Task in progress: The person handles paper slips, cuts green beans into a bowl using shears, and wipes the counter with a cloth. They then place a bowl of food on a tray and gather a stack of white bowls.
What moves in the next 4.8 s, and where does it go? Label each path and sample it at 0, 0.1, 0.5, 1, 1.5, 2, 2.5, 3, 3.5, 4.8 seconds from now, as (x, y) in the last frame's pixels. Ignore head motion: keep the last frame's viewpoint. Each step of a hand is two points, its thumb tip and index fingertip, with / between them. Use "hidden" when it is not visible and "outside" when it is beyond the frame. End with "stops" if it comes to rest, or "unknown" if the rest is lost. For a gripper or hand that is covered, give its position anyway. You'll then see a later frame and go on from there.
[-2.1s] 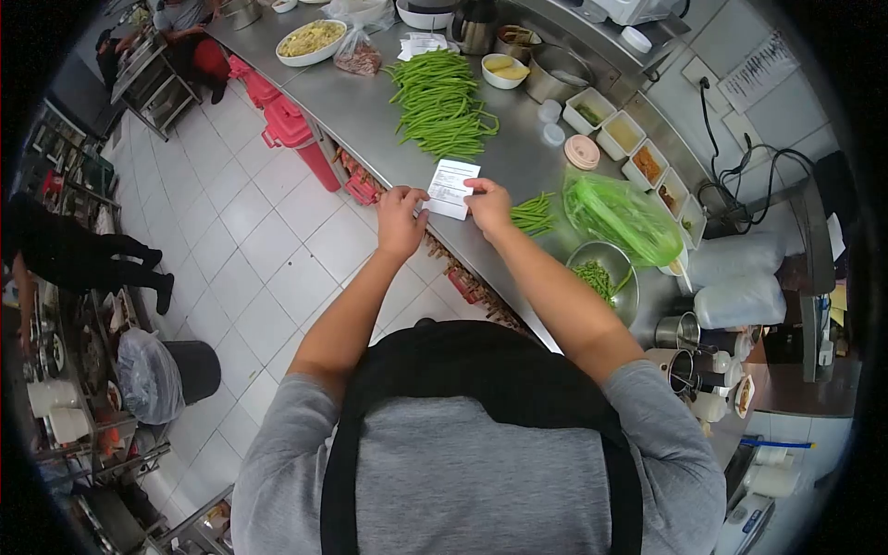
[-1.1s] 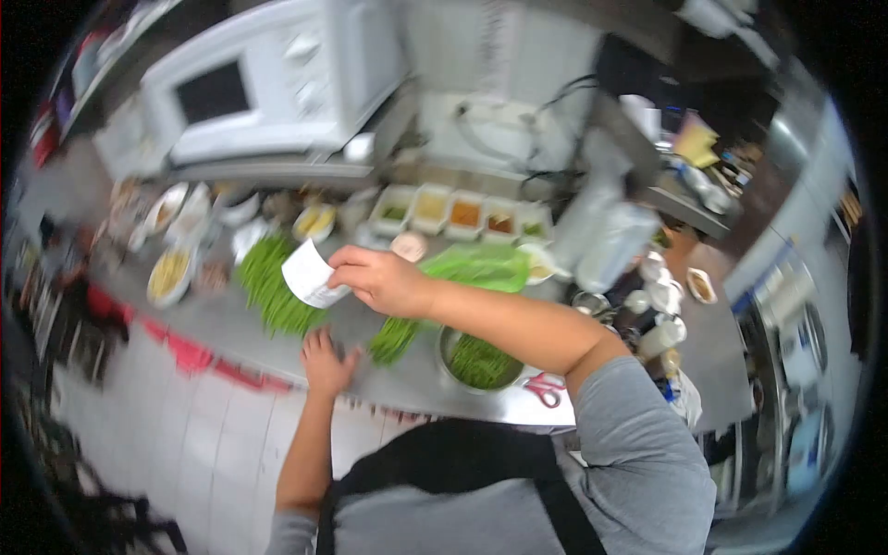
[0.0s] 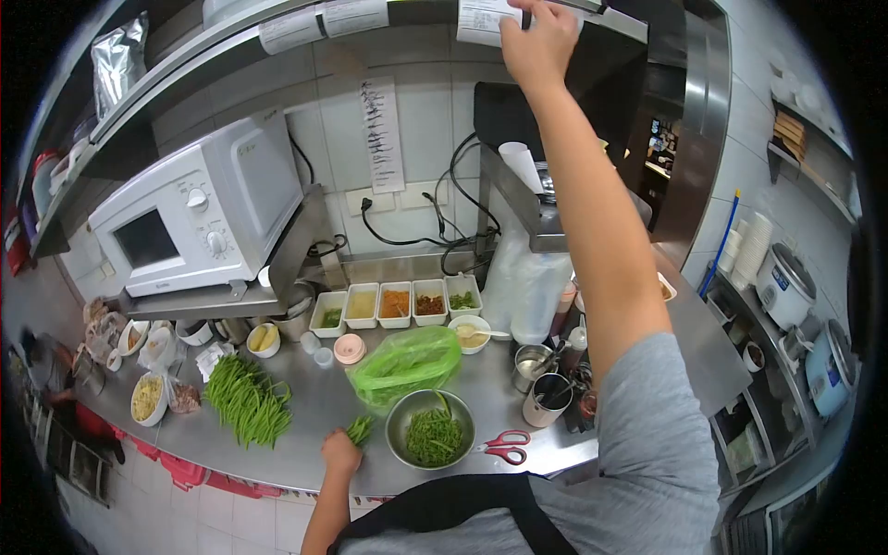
small bunch of green beans: (357, 433) (360, 435) (361, 430) (341, 433) (407, 462) (421, 450) (406, 450) (379, 462) (521, 466) (556, 438)
small white sauce dish: hidden hidden hidden hidden hidden hidden hidden hidden (624, 310) (644, 322)
left hand: (351, 448)/(343, 438) (351, 447)/(344, 437) (351, 443)/(347, 435) (338, 450)/(331, 446) (420, 468)/(426, 461) (437, 455)/(441, 447) (415, 451)/(420, 447) (375, 453)/(382, 450) (514, 456)/(518, 452) (553, 430)/(555, 431)
right hand: (527, 18)/(524, 2) (491, 63)/(483, 48) (372, 381)/(367, 371) (378, 438)/(376, 431) (371, 424)/(357, 430) (413, 401)/(387, 408) (423, 412)/(417, 398) (688, 323)/(688, 322) (631, 312)/(633, 316) (607, 299)/(602, 280)

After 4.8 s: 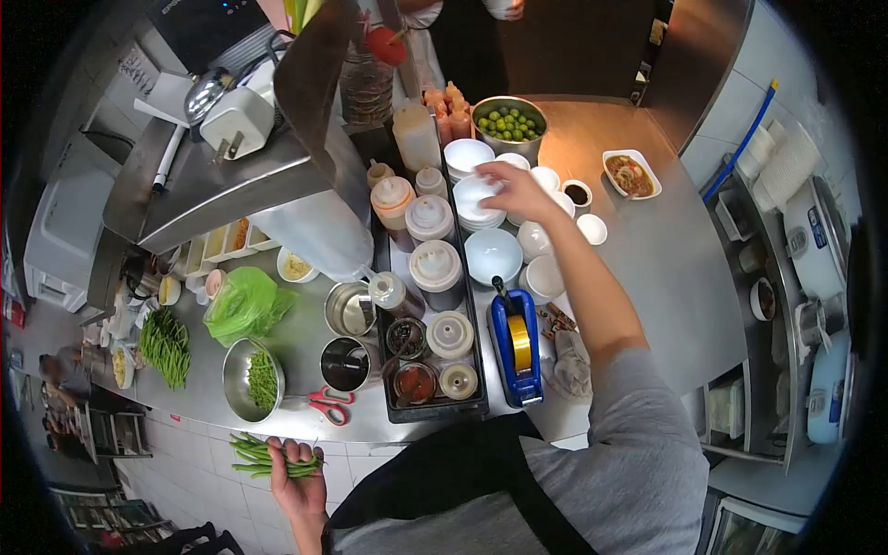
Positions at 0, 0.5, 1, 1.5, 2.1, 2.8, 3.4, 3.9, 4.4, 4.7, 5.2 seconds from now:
small bunch of green beans: (273, 458) (269, 462) (268, 457) (268, 459) (266, 460) (254, 476) (194, 457) (218, 387) (212, 377) stops
clear squeeze bottle of brown sauce: (431, 187) (529, 144) (617, 261) (621, 258) (626, 267) (447, 178) (331, 231) hidden hidden hidden hidden
white printed order slip: hidden hidden hidden hidden hidden outside outside (106, 111) (81, 281) (163, 391) (131, 376)
curled white paper slip: hidden hidden hidden hidden hidden hidden hidden hidden (55, 291) (136, 406) (182, 425)
left hand: (268, 450)/(276, 448) (263, 454)/(272, 451) (265, 450)/(272, 448) (264, 452)/(271, 449) (263, 453)/(269, 451) (249, 467)/(255, 464) (189, 448)/(194, 446) (222, 400)/(217, 392) (157, 398)/(168, 366) (119, 409)/(132, 375) (176, 421)/(164, 412)
right hand: (488, 205)/(485, 171) (514, 158)/(521, 142) (618, 272)/(632, 256) (624, 274)/(636, 256) (623, 269)/(632, 261) (422, 167)/(429, 120) (410, 212)/(413, 204) unknown

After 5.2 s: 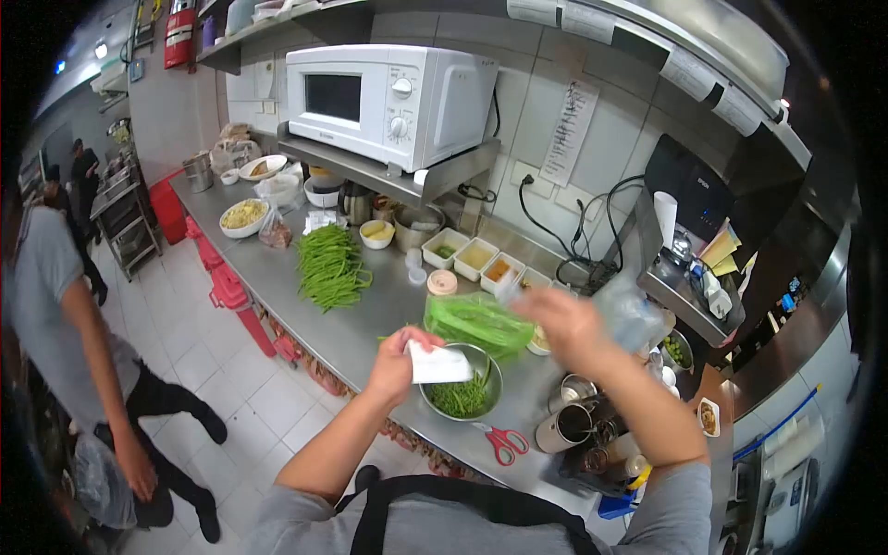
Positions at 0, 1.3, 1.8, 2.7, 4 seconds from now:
white printed order slip: (516, 296) (430, 12) outside hidden hidden
curled white paper slip: (438, 364) (360, 212) (337, 234) (332, 193) hidden
left hand: (433, 354)/(429, 335) (350, 230)/(358, 218) (327, 250)/(332, 237) (317, 319)/(319, 304) (278, 396)/(283, 378)
right hand: (547, 318)/(518, 300) (440, 15)/(433, 5) (476, 3)/outside (332, 195)/(336, 188) (282, 409)/(278, 393)

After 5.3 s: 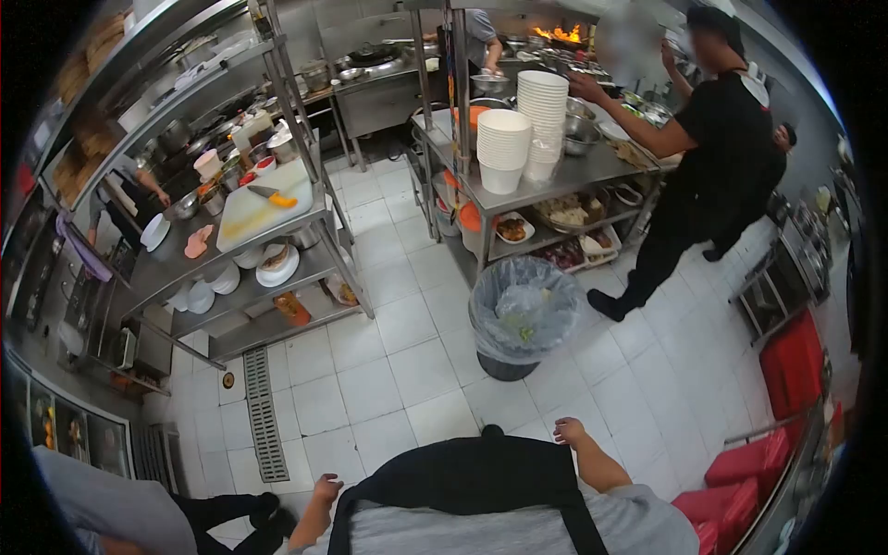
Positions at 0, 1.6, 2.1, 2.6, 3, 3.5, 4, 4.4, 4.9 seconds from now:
tall stack of white paper bowls: hidden (130, 32) (130, 18) outside (114, 85) (160, 199) (173, 213) (188, 225) (198, 215)
short stack of white paper bowls: hidden hidden hidden hidden hidden hidden (178, 176) (190, 148) (242, 206)
left hand: (343, 484)/(335, 476) (233, 374)/(228, 377) (179, 327)/(172, 327) (156, 313)/(149, 312) (109, 180)/(114, 166) (162, 223)/(166, 217) (181, 245)/(187, 242) (182, 257)/(192, 249) (192, 242)/(201, 236)
right hand: (555, 429)/(552, 426) (157, 40)/(160, 28) (127, 27)/outside unknown

